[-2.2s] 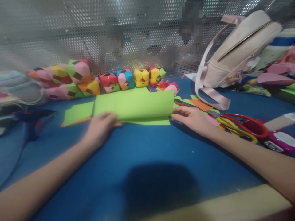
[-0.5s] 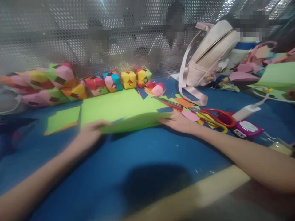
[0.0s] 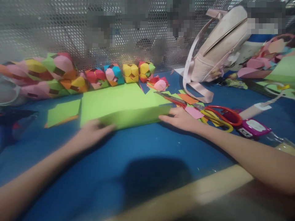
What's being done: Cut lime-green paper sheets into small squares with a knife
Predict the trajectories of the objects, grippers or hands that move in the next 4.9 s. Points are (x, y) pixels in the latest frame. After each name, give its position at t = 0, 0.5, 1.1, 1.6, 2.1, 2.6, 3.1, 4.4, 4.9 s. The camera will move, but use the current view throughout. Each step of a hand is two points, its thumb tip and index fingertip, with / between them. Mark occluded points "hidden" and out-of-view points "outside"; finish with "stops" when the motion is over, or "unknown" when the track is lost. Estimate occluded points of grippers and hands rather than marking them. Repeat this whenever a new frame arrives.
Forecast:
folded lime-green paper sheet: (136, 117) (134, 114) (135, 116) (135, 115) (135, 115) (135, 115) (134, 115) (134, 115) (126, 111)
left hand: (116, 127)/(114, 129) (114, 122)/(107, 128) (114, 123)/(108, 128) (114, 123)/(109, 127) (114, 123)/(108, 126) (113, 123)/(108, 126) (112, 122)/(110, 118) (100, 128)/(106, 135) (141, 148)/(141, 136)
right hand: (159, 117)/(156, 120) (158, 115)/(171, 120) (155, 117)/(168, 123) (155, 117)/(166, 123) (162, 117)/(165, 120) (162, 117)/(158, 111) (162, 118)/(156, 114) (170, 118)/(168, 122) (151, 128)/(149, 128)

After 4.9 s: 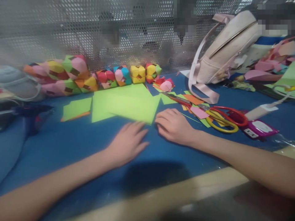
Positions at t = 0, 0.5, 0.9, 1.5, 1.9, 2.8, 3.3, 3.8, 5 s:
folded lime-green paper sheet: (135, 108) (136, 109) (135, 109) (138, 108) (139, 107) (138, 107) (138, 106) (142, 107) (134, 109)
left hand: (147, 143)/(147, 132) (143, 136)/(142, 130) (131, 125)/(130, 123) (132, 127)/(131, 124) (132, 126)/(130, 124) (141, 132)/(140, 123) (122, 116)/(116, 121) (134, 113)/(132, 104) (125, 112)/(119, 111)
right hand: (157, 124)/(155, 125) (154, 128)/(147, 121) (155, 126)/(148, 124) (150, 118)/(146, 119) (143, 122)/(142, 124) (151, 124)/(147, 122) (156, 119)/(161, 126) (153, 123)/(154, 111) (175, 98)/(177, 98)

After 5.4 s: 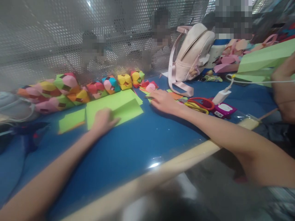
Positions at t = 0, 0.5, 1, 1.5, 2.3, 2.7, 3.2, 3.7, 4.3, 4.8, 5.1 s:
folded lime-green paper sheet: (126, 112) (126, 113) (122, 117) (124, 113) (126, 113) stops
red-handled knife: (160, 98) (161, 101) (161, 101) (161, 101) (157, 96) (153, 107) (155, 110) (156, 110) (156, 110) stops
left hand: (118, 118)/(112, 117) (122, 119)/(123, 115) (127, 130)/(120, 130) (111, 120)/(107, 123) (119, 119)/(114, 110) (119, 119)/(114, 109) (119, 118)/(120, 113) (120, 120)/(123, 116) stops
right hand: (150, 101)/(147, 100) (134, 127)/(133, 122) (136, 122)/(140, 120) (140, 118)/(144, 118) (157, 99)/(154, 97) (158, 107)/(153, 106) (162, 110)/(157, 108) (162, 111)/(158, 108) (162, 113)/(158, 109) (162, 112)/(158, 110) (163, 114)/(159, 111)

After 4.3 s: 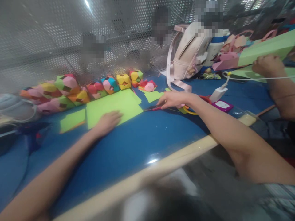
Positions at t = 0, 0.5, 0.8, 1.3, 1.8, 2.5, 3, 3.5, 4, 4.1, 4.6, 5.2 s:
left hand: (120, 119)/(122, 115) (120, 119)/(122, 115) (120, 119)/(122, 115) (120, 119)/(123, 115) (120, 119)/(123, 115) (120, 119)/(123, 116) (131, 117)/(136, 114) stops
right hand: (160, 111)/(156, 108) (160, 111)/(156, 109) (161, 112)/(157, 110) (161, 111)/(157, 113) (157, 114)/(156, 115) (157, 115)/(155, 115) (159, 112)/(154, 112) (159, 113)/(154, 114) (159, 111)/(154, 110) (159, 111)/(154, 111) (159, 113)/(154, 113) (159, 115)/(155, 115)

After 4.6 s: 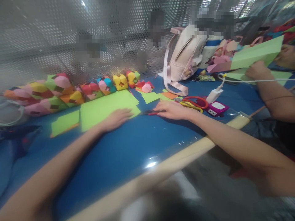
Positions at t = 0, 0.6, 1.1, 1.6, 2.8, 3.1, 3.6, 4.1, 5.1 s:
red-handled knife: (151, 113) (151, 114) (151, 117) (152, 117) (147, 120) (145, 121) (145, 121) (144, 122) (140, 125)
right hand: (156, 114)/(152, 115) (156, 116)/(153, 117) (156, 120)/(154, 120) (156, 120)/(153, 120) (151, 123)/(148, 123) (149, 124)/(147, 124) (149, 124)/(147, 124) (149, 125)/(146, 125) (144, 128)/(141, 128)

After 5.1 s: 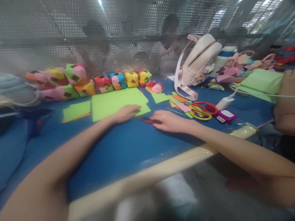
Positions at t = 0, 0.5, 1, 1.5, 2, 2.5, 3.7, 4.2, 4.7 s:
red-handled knife: (149, 122) (149, 121) (147, 121) (145, 123) (142, 124) (139, 125) (132, 127) stops
left hand: (136, 113)/(141, 113) (132, 110)/(135, 108) (131, 113)/(135, 111) (132, 113)/(135, 111) (132, 113)/(135, 111) (132, 113)/(135, 111) (132, 113)/(136, 111) (128, 111)/(130, 111) (129, 115)/(131, 110)
right hand: (153, 124)/(150, 124) (153, 125)/(149, 124) (152, 125)/(149, 125) (150, 126)/(147, 126) (147, 127)/(144, 127) (144, 128)/(140, 128) (135, 130)/(132, 131) stops

